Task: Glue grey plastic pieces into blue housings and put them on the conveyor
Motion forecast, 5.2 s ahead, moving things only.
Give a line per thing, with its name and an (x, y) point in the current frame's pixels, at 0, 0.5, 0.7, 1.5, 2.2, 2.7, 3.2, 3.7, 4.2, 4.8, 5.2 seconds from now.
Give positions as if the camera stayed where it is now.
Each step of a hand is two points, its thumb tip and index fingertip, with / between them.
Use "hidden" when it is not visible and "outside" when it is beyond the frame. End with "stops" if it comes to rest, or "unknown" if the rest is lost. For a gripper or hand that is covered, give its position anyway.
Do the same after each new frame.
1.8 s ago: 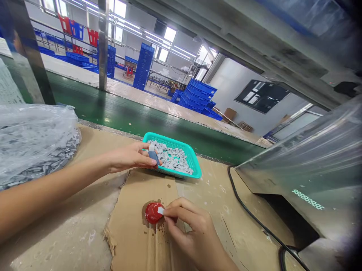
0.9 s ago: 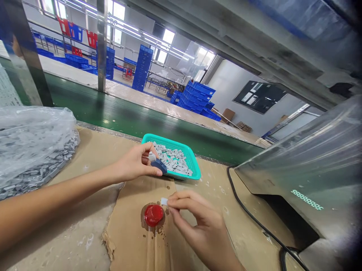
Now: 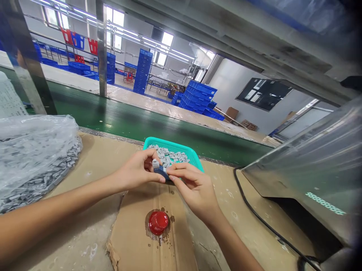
blue housing with grey tip: (160, 171) (155, 129) (167, 112) (145, 111) (115, 98) (115, 98) (115, 98) (115, 98) (115, 98) (115, 98) hidden
left hand: (168, 180)/(158, 165) (149, 135)/(154, 132) (146, 133)/(151, 128) (131, 131)/(135, 132) (127, 132)/(133, 132) stops
right hand: (174, 175)/(167, 174) (180, 152)/(172, 140) (172, 159)/(164, 156) (174, 164)/(165, 164) stops

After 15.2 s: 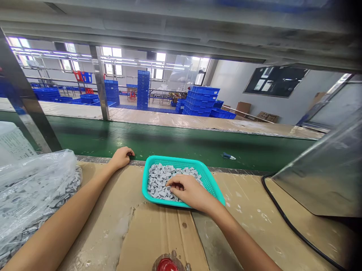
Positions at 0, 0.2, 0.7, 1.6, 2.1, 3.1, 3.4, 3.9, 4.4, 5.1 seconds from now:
left hand: (125, 157)/(134, 156) (125, 157)/(134, 156) (125, 157)/(134, 156) (126, 157)/(134, 157) (126, 156)/(134, 157) (125, 157)/(134, 155) (129, 155)/(135, 153) (126, 156)/(133, 155) (125, 157)/(134, 154) (130, 154)/(134, 137)

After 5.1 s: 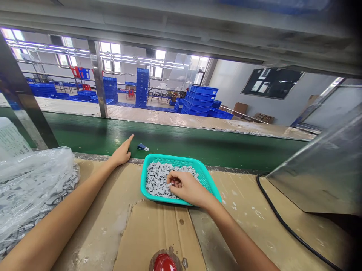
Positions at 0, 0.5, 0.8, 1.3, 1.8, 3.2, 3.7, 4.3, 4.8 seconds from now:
blue housing with grey tip: (143, 148) (135, 144) (126, 190) (129, 235) (132, 239) (146, 217) (146, 225) (150, 236) (140, 197)
small grey plastic piece: (170, 184) (169, 180) (163, 194) (156, 254) (162, 259) (168, 270) outside (157, 239) hidden
left hand: (129, 152)/(134, 135) (136, 150)/(139, 148) (146, 196)/(147, 190) (160, 259)/(160, 258) (162, 261)/(155, 263) (151, 235)/(150, 213) (154, 238)/(153, 222) (159, 255)/(157, 234) (149, 198)/(155, 189)
right hand: (174, 187)/(169, 187) (172, 180)/(168, 181) (162, 191)/(163, 190) (159, 257)/(160, 260) outside outside outside (167, 247)/(156, 246) (154, 247)/(145, 206)

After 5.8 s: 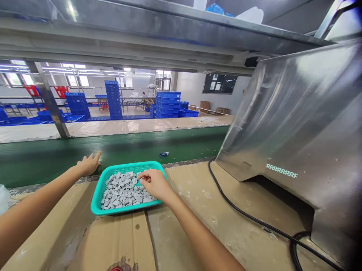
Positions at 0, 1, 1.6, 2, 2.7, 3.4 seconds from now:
blue housing with grey tip: (60, 179) (49, 175) stops
blue housing with grey tip: (164, 154) (70, 194) (16, 245) (5, 233) (18, 237) (48, 244)
small grey plastic piece: (139, 181) (116, 184) (101, 220) outside outside (109, 232)
left hand: (100, 162)/(101, 152) (108, 182)/(112, 180) (97, 218)/(98, 213) (89, 209)/(94, 195) (95, 209)/(99, 196) (103, 235)/(101, 222)
right hand: (143, 182)/(136, 182) (117, 185)/(118, 182) (109, 221)/(98, 228) outside outside (116, 236)/(107, 239)

